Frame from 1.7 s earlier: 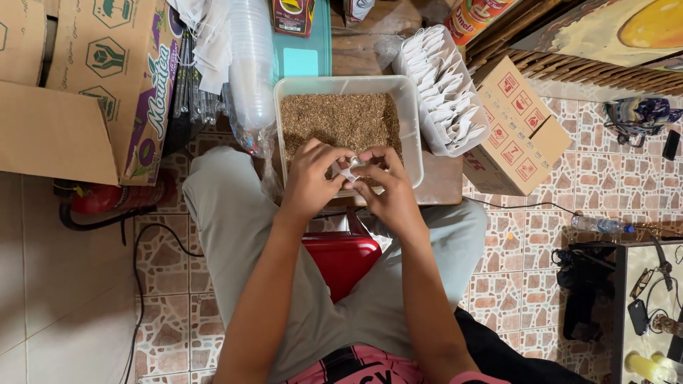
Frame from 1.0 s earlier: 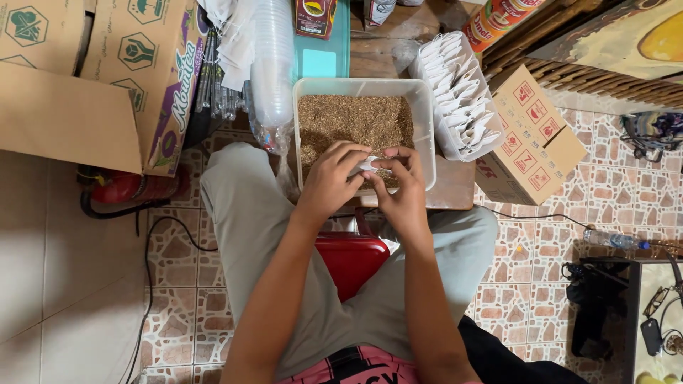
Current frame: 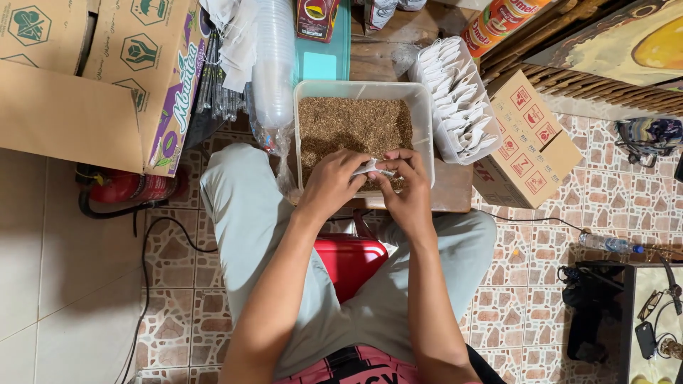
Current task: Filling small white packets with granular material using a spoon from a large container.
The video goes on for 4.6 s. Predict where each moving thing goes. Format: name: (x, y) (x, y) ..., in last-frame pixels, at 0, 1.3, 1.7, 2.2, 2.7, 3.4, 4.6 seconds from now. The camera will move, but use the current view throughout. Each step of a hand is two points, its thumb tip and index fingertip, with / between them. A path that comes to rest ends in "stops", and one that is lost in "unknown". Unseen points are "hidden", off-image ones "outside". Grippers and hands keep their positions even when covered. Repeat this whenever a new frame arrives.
small white drawstring packet: (368, 169) (338, 142) (339, 144) (340, 144) (342, 146) (352, 152) (350, 156)
metal spoon: hidden (382, 168) (382, 167) (393, 145) (385, 158) (401, 145) (397, 146)
left hand: (364, 175)/(371, 157) (343, 147)/(335, 134) (342, 148)/(336, 136) (343, 149)/(335, 134) (340, 152)/(339, 136) (351, 160)/(351, 141) (349, 172)/(352, 125)
right hand: (370, 174)/(378, 167) (390, 171)/(392, 167) (386, 170)/(389, 167) (395, 152)/(396, 151) (388, 158)/(384, 158) (408, 144)/(405, 145) (399, 153)/(395, 145)

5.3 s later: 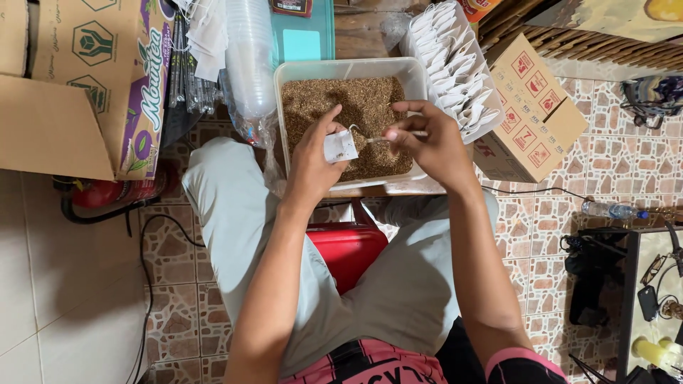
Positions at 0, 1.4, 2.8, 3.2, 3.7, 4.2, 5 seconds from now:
small white drawstring packet: (339, 146) (322, 134) (335, 142) stops
metal spoon: (382, 139) (409, 123) (407, 124) (391, 129) (395, 128) (385, 133) (380, 137)
left hand: (346, 163)/(338, 106) (348, 137)/(308, 94) (355, 152)/(330, 99) (351, 157)/(332, 100) (349, 152)/(327, 100) (344, 154)/(328, 100) (356, 154)/(330, 103)
right hand: (386, 137)/(393, 107) (441, 116)/(440, 101) (427, 112)/(438, 89) (409, 120)/(424, 90) (418, 120)/(435, 91) (403, 126)/(419, 92) (396, 134)/(411, 94)

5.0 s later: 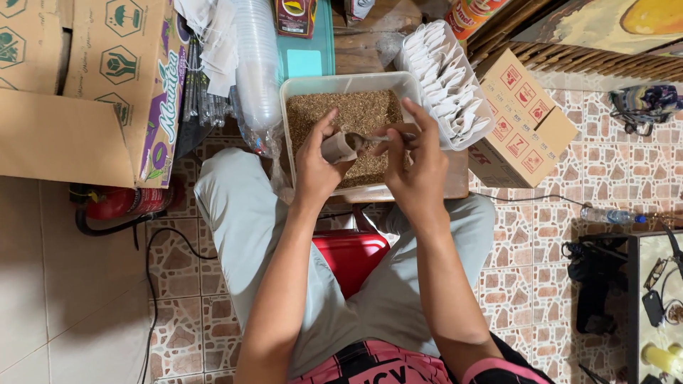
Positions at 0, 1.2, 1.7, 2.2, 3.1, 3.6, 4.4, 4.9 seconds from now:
small white drawstring packet: (339, 147) (309, 135) (328, 143) (342, 150) (342, 148) (340, 147) (306, 134) (306, 134)
metal spoon: (379, 139) (359, 160) (398, 140) (393, 138) (376, 139) (376, 143) (360, 161) (343, 159)
left hand: (357, 158)/(333, 111) (335, 136)/(296, 100) (345, 153)/(319, 109) (356, 163)/(339, 112) (362, 161)/(338, 112) (362, 158)/(336, 112) (329, 135)/(291, 99) (330, 134)/(288, 98)
right hand: (394, 137)/(406, 99) (368, 150)/(367, 134) (427, 133)/(435, 115) (416, 130)/(425, 110) (389, 134)/(397, 102) (394, 141)/(399, 115) (369, 152)/(367, 128) (354, 153)/(350, 123)

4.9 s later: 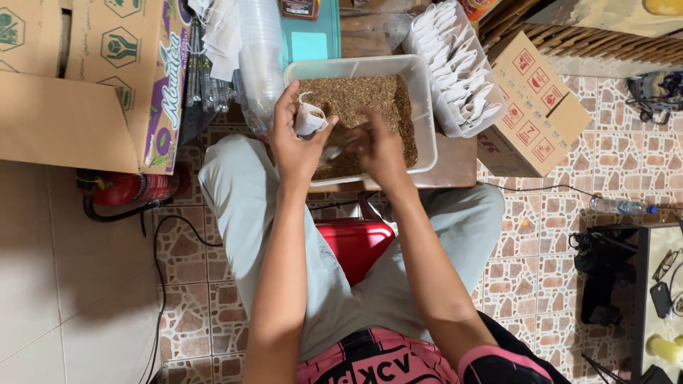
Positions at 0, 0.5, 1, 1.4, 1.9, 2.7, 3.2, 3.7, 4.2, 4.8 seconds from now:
small white drawstring packet: (311, 119) (311, 120) (317, 122) (335, 128) (341, 133) stops
metal spoon: (348, 146) (363, 132) (378, 134) (409, 118) (386, 122) (379, 129) (378, 135) (377, 137) (376, 136) (383, 136)
left hand: (335, 120)/(292, 83) (334, 121)/(293, 82) (339, 126)/(303, 85) (353, 142)/(331, 94) (353, 148)/(338, 97) (356, 141)/(336, 96) (358, 139)/(338, 95) (361, 141)/(339, 97) (359, 140)/(336, 95) (355, 139)/(337, 94)
right hand: (360, 140)/(355, 109) (376, 127)/(378, 103) (403, 123)/(410, 103) (440, 108)/(452, 87) (408, 118)/(414, 93) (400, 127)/(406, 104) (401, 137)/(408, 115) (394, 144)/(400, 122) (390, 145)/(393, 125) (415, 142)/(425, 122)

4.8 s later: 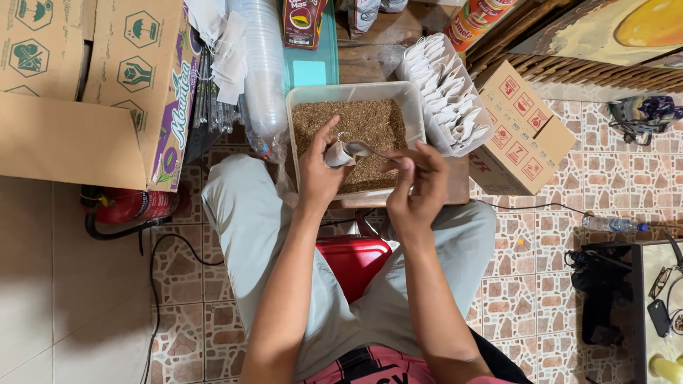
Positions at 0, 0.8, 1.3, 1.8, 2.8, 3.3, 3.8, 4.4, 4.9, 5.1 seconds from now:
small white drawstring packet: (339, 155) (322, 149) (329, 150) (327, 150) (336, 153) (359, 137) (359, 158) (361, 157) (364, 164) (380, 152)
metal spoon: (379, 156) (380, 171) (397, 159) (400, 173) (387, 174) stops
left hand: (352, 159)/(335, 117) (344, 149)/(311, 113) (350, 152)/(323, 116) (352, 152)/(318, 114) (313, 150)/(326, 119) (321, 150)/(328, 116) (349, 151)/(351, 151) (354, 149)/(356, 151) (348, 146)/(348, 136) (320, 135)/(326, 125)
right hand: (409, 161)/(417, 143) (391, 161)/(394, 137) (416, 152)/(426, 132) (411, 176)/(410, 156) (344, 154)/(351, 152) (378, 135)/(383, 138) (372, 150)/(375, 152) (372, 150)/(375, 150) (370, 158)/(373, 159) (384, 145)/(388, 147)

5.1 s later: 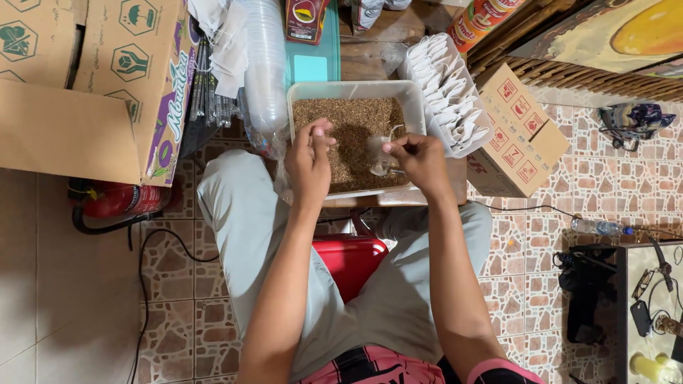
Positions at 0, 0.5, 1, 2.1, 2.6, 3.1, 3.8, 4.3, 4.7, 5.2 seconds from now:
small white drawstring packet: (379, 151) (377, 148) (376, 154) (386, 149) (388, 144) (389, 144) (389, 145) (394, 146) (375, 157) (373, 155)
left hand: (320, 132)/(326, 122) (351, 144)/(346, 126) (359, 152)/(360, 144) (322, 131)/(328, 123) (333, 140)/(337, 128) (343, 142)/(340, 166) (343, 145)/(349, 157) (353, 144)/(350, 136) (372, 161)/(368, 141) (373, 163)/(366, 151)
right hand: (383, 145)/(387, 147) (381, 145)/(385, 145) (386, 147)/(390, 151) (399, 141)/(400, 142) (398, 139)/(408, 116) (399, 140)/(414, 109) (391, 143)/(408, 113) (389, 146)/(404, 114) (377, 155)/(386, 120) (379, 150)/(380, 148)

